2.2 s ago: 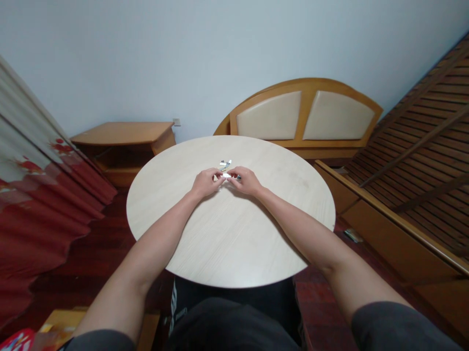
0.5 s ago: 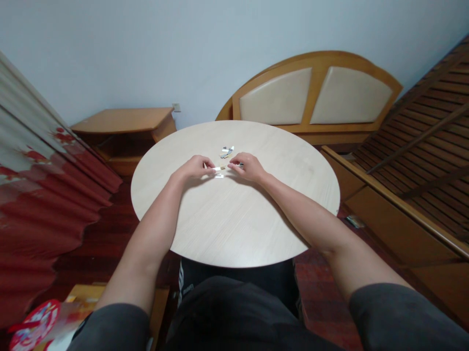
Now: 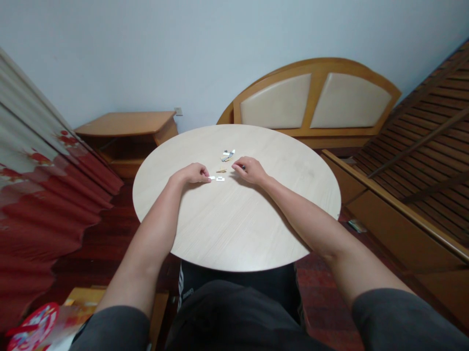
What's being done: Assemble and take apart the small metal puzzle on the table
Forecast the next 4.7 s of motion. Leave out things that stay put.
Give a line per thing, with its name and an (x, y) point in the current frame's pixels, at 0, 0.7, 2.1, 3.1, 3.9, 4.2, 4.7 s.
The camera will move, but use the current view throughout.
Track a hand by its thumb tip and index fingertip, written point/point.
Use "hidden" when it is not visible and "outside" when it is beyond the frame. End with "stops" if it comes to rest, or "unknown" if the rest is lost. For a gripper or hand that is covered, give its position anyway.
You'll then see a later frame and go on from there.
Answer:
pale gold metal puzzle piece: hidden (234, 156) (232, 166) (228, 167) stops
left hand: (210, 182)/(207, 180) (216, 164)/(210, 177) (227, 168)/(227, 170) (227, 168)/(227, 169) (224, 170)/(227, 167) stops
right hand: (232, 166)/(233, 170) (233, 160)/(231, 159) (232, 167)/(230, 169) stops

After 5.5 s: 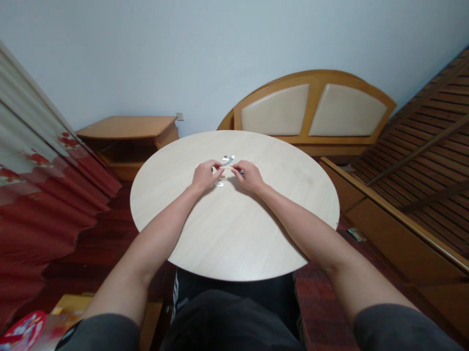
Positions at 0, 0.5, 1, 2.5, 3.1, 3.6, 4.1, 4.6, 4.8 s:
pale gold metal puzzle piece: (227, 168) (227, 167) (227, 167) (213, 172) (216, 175) (218, 176) (218, 176) hidden hidden
cream metal puzzle piece: hidden hidden hidden hidden hidden (245, 160) (264, 167) (235, 170) (227, 173)
left hand: (222, 169)/(223, 168) (222, 169)/(222, 168) (222, 169)/(222, 168) (210, 172)/(211, 172) (212, 174)/(212, 173) (210, 170)/(211, 172) (211, 169)/(212, 171) (221, 171)/(223, 172) (227, 175)/(227, 175)
right hand: (231, 170)/(229, 172) (231, 170)/(229, 172) (231, 170)/(229, 172) (233, 169)/(232, 173) (236, 164)/(236, 171) (244, 162)/(246, 169) (265, 170)/(264, 170) (236, 173)/(233, 172) (227, 175)/(226, 175)

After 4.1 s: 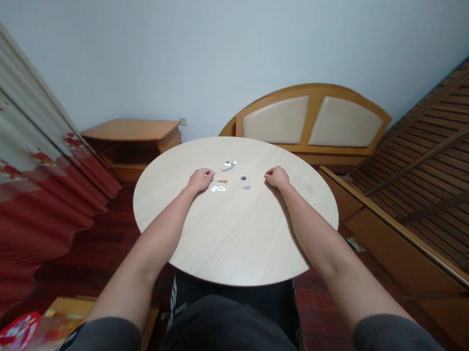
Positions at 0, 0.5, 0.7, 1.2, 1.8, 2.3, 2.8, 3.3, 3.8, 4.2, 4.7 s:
cream metal puzzle piece: (265, 174) (237, 176) (230, 178) stops
left hand: (213, 173)/(214, 176) (224, 176)/(225, 177) (229, 180)/(229, 181) stops
right hand: (266, 177)/(265, 176) (238, 178)/(235, 177) (230, 181)/(228, 180) stops

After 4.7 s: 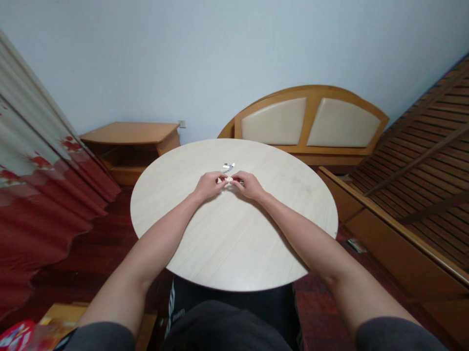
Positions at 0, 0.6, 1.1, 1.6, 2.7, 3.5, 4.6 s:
cream metal puzzle piece: (229, 179) (215, 176) (218, 180) (220, 181) (220, 181) hidden hidden
blue-grey metal puzzle piece: (231, 169) (231, 169) (231, 169) (231, 169) (260, 176) (228, 180) (229, 181)
left hand: (228, 181)/(228, 179) (212, 178)/(213, 176) (214, 180)/(214, 181) (214, 177)/(215, 180) (213, 176)/(215, 179) (226, 180)/(228, 184) (231, 182)/(229, 181)
right hand: (229, 181)/(229, 182) (234, 176)/(232, 175) (235, 175)/(233, 176) (236, 173)/(232, 169) (262, 178)/(260, 177) (230, 181)/(229, 183) (229, 181)/(228, 182)

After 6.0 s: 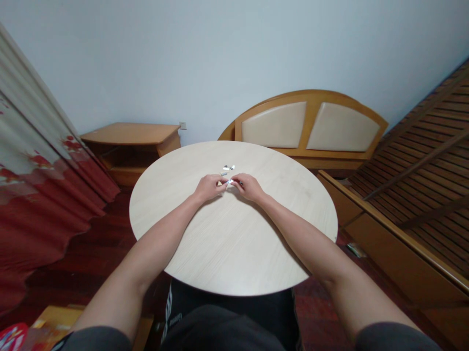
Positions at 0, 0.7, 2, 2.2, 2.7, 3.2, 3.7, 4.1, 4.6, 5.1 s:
blue-grey metal puzzle piece: (229, 182) (229, 181) (230, 180) (231, 181) (230, 180) (230, 179) (231, 180) (230, 179) (232, 177) (247, 185)
right hand: (230, 182)/(229, 183) (230, 181)/(230, 183) (231, 181)/(229, 182) (231, 181)/(229, 181) (230, 182)/(230, 183) (231, 182)/(230, 184) (231, 180)/(231, 186) (230, 180)/(229, 183) (236, 179)/(235, 179) (246, 187)/(246, 185)

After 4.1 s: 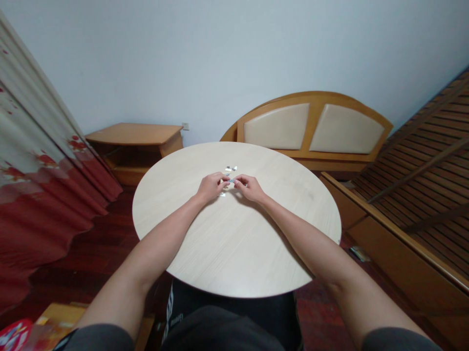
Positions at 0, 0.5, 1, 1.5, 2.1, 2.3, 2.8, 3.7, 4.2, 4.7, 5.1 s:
blue-grey metal puzzle piece: (232, 180) (235, 178) (250, 187) (248, 193) (246, 194) (246, 194) (246, 194) (246, 194) hidden hidden hidden
grey metal puzzle piece: (227, 175) (227, 175) (227, 175) (227, 175) (226, 175) (234, 177) (237, 175) (246, 177) (232, 183) stops
left hand: (228, 183)/(230, 182) (228, 184)/(230, 182) (225, 179)/(227, 179) (223, 176)/(225, 177) (219, 171)/(220, 177) (219, 171)/(220, 177) (219, 172)/(220, 177) (225, 181)/(226, 181) (229, 183)/(230, 185) stops
right hand: (233, 181)/(232, 184) (238, 180)/(237, 180) (249, 188)/(248, 187) (250, 193)/(247, 192) (231, 180)/(225, 179) (237, 181)/(234, 182) (241, 178)/(238, 178) (248, 179)/(245, 177) (232, 184)/(232, 185) (235, 185)/(231, 186) (237, 186)/(231, 188)

